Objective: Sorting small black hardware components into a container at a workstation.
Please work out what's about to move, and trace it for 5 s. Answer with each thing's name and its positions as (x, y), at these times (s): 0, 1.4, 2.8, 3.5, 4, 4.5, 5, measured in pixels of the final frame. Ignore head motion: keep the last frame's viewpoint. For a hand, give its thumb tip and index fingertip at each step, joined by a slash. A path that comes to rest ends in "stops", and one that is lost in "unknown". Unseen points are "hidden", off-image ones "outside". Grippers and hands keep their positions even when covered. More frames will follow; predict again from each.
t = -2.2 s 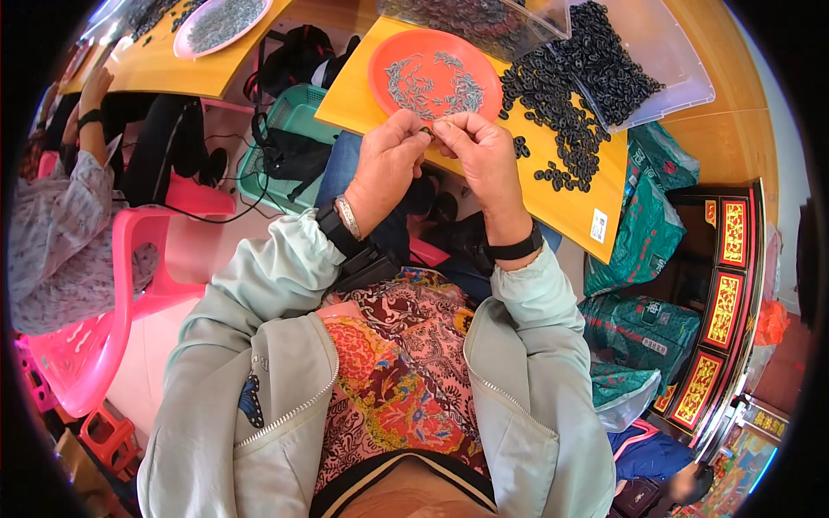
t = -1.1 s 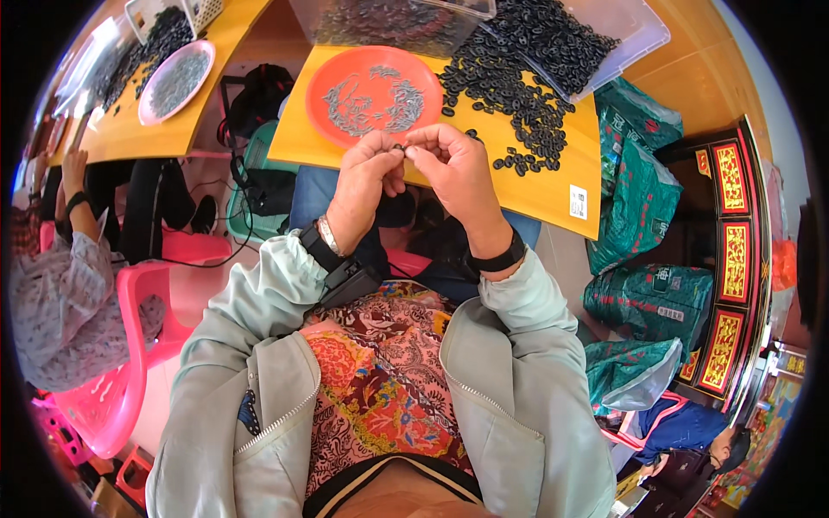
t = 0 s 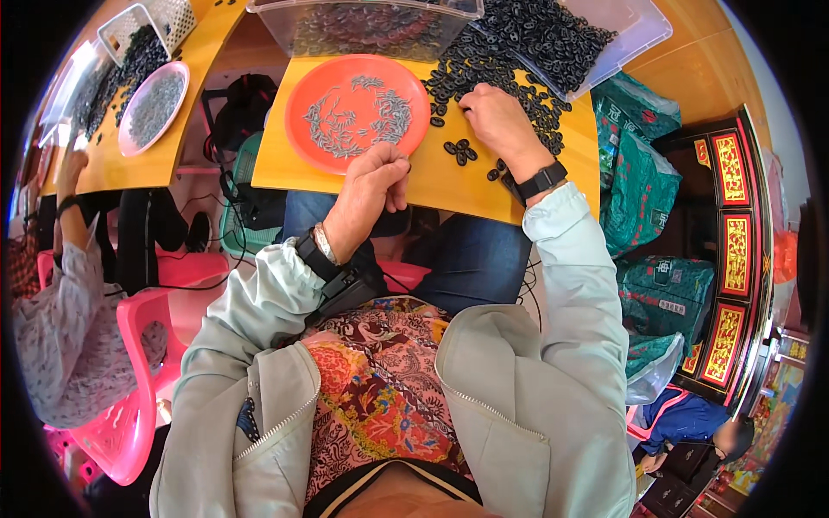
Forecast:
small black plastic insert: (408, 159) (395, 157) (395, 163) (392, 162) (391, 165) (391, 168) (390, 171)
black oval plastic shell: (465, 109) (396, 144) (397, 144) (390, 151) (395, 151) (389, 163) (389, 162)
left hand: (400, 162)/(405, 172) (390, 162)/(394, 170) (385, 162)/(385, 172) (384, 159)/(382, 172) (388, 161)/(387, 165) (384, 176)/(381, 155) (388, 177)/(384, 156)
right hand: (472, 110)/(466, 107) (411, 143)/(410, 136) (413, 143)/(406, 136) (401, 156)/(397, 145) (398, 169)/(399, 142) (396, 183)/(391, 152) (398, 181)/(389, 151)

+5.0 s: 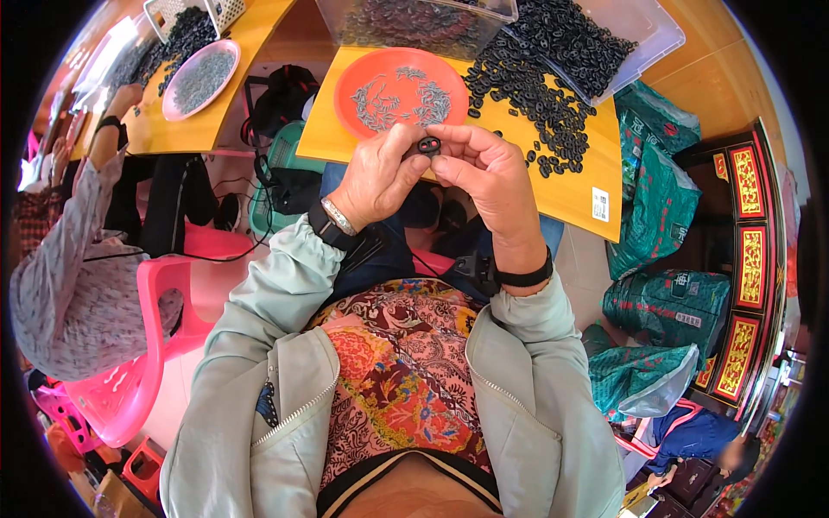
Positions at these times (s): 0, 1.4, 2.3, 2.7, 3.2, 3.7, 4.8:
left hand: (427, 160)/(423, 140) (419, 146)/(422, 161) (421, 150)/(429, 157) (421, 151)/(429, 156) (431, 163)/(426, 146) (422, 166)/(417, 156) (431, 156)/(429, 154)
right hand: (437, 163)/(429, 135) (440, 166)/(431, 140) (443, 166)/(433, 141) (442, 168)/(431, 141) (446, 162)/(436, 136) (438, 164)/(429, 144) (522, 110)/(522, 106)

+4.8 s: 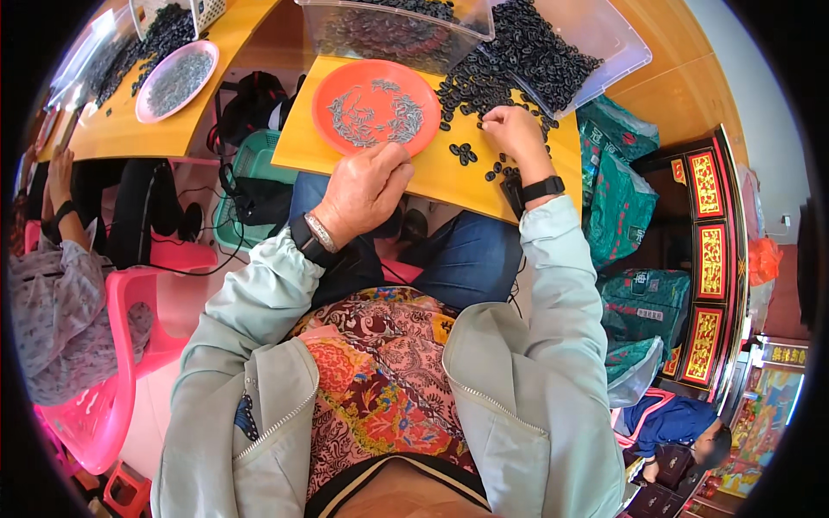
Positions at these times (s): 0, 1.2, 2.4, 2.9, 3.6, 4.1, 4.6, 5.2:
small black plastic insert: hidden hidden (407, 166) (412, 168) (411, 162) (403, 155) (398, 153) (403, 159)
small metal spring: hidden hidden hidden hidden hidden (393, 84) (413, 142) (404, 153)
right hand: (489, 123)/(488, 119) (474, 126)/(474, 118) (416, 100)/(412, 98) (385, 98)/(384, 94) (375, 102)/(380, 102) (398, 80)/(393, 77) (422, 137)/(418, 138) (411, 150)/(413, 155)

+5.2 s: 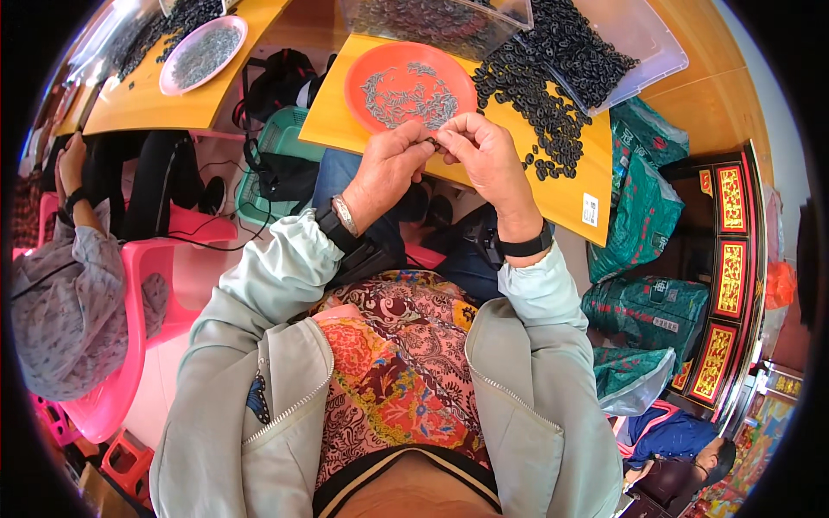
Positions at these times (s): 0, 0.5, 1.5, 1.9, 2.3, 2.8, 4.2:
black oval plastic shell: hidden hidden hidden (500, 139) (503, 131) (493, 138) (448, 150)
left hand: (431, 147)/(434, 152) (429, 148)/(433, 150) (428, 150)/(429, 162) (423, 145)/(424, 157) (424, 148)/(424, 157) (424, 150)/(423, 158) (430, 160)/(430, 169)
right hand: (442, 134)/(443, 139) (445, 135)/(443, 137) (450, 142)/(446, 139) (504, 146)/(506, 138) (503, 138)/(500, 127) (493, 145)/(486, 126) (460, 152)/(457, 147)

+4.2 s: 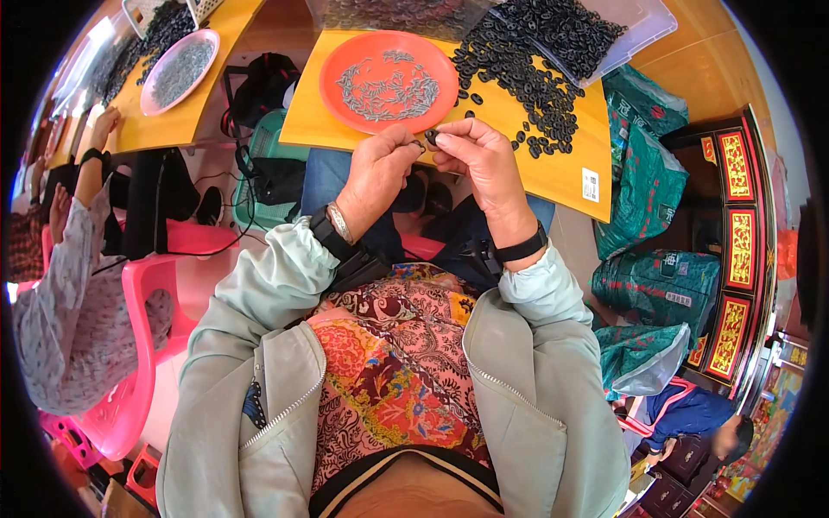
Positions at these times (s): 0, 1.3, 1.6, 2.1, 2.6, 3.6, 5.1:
left hand: (416, 148)/(417, 157) (419, 149)/(420, 158) (418, 149)/(419, 157) (416, 147)/(416, 157) (419, 151)/(420, 161) (418, 152)/(419, 160) (421, 148)/(417, 133)
right hand: (445, 136)/(443, 132) (440, 136)/(434, 128) (448, 137)/(439, 125) (441, 140)/(429, 131) (446, 139)/(436, 129) (449, 138)/(436, 126) (437, 154)/(426, 122)

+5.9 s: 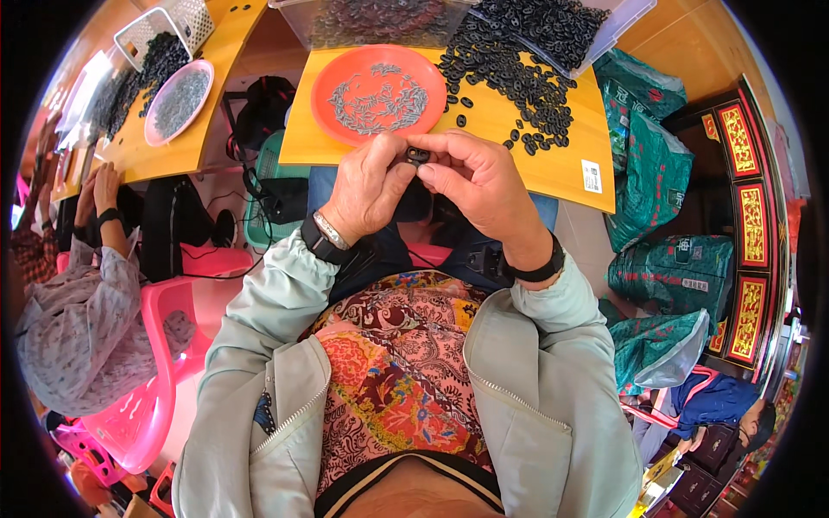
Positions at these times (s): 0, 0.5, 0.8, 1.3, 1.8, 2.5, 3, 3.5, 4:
left hand: (409, 167)/(403, 152) (410, 167)/(404, 158) (410, 168)/(406, 161) (425, 161)/(421, 157) (417, 161)/(412, 159) (414, 164)/(410, 162) (388, 154)/(387, 155) (376, 148)/(375, 149) (358, 123)/(363, 133)
right hand: (425, 173)/(412, 144) (422, 172)/(409, 147) (422, 173)/(410, 153) outside (508, 110)/(506, 107) (518, 105)/(509, 91) (491, 101)/(487, 96) (483, 99)/(485, 96) (488, 104)/(487, 99)

